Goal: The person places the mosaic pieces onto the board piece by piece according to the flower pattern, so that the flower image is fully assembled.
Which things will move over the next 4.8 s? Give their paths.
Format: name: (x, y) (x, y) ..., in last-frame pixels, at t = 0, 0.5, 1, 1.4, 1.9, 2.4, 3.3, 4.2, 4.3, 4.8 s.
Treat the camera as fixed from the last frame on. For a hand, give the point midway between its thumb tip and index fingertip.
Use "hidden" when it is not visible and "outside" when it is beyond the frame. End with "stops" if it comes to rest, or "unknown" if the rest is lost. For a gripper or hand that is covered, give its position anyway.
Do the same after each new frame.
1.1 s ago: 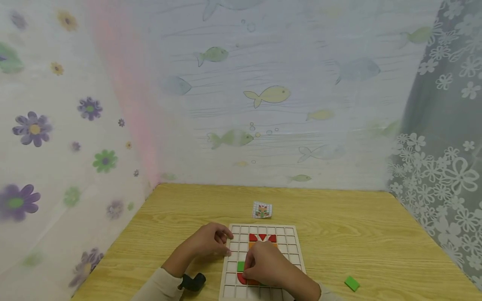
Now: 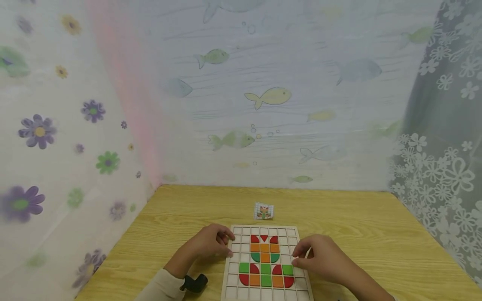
green square mosaic tile: (354, 285) (354, 285) (354, 285) (353, 285) (351, 280) (332, 274) (297, 278) (270, 291) (270, 292) hidden
right hand: (290, 261) (323, 261) (351, 277) (353, 283) (349, 278) (331, 275) (296, 280) (267, 292) (267, 293) unknown

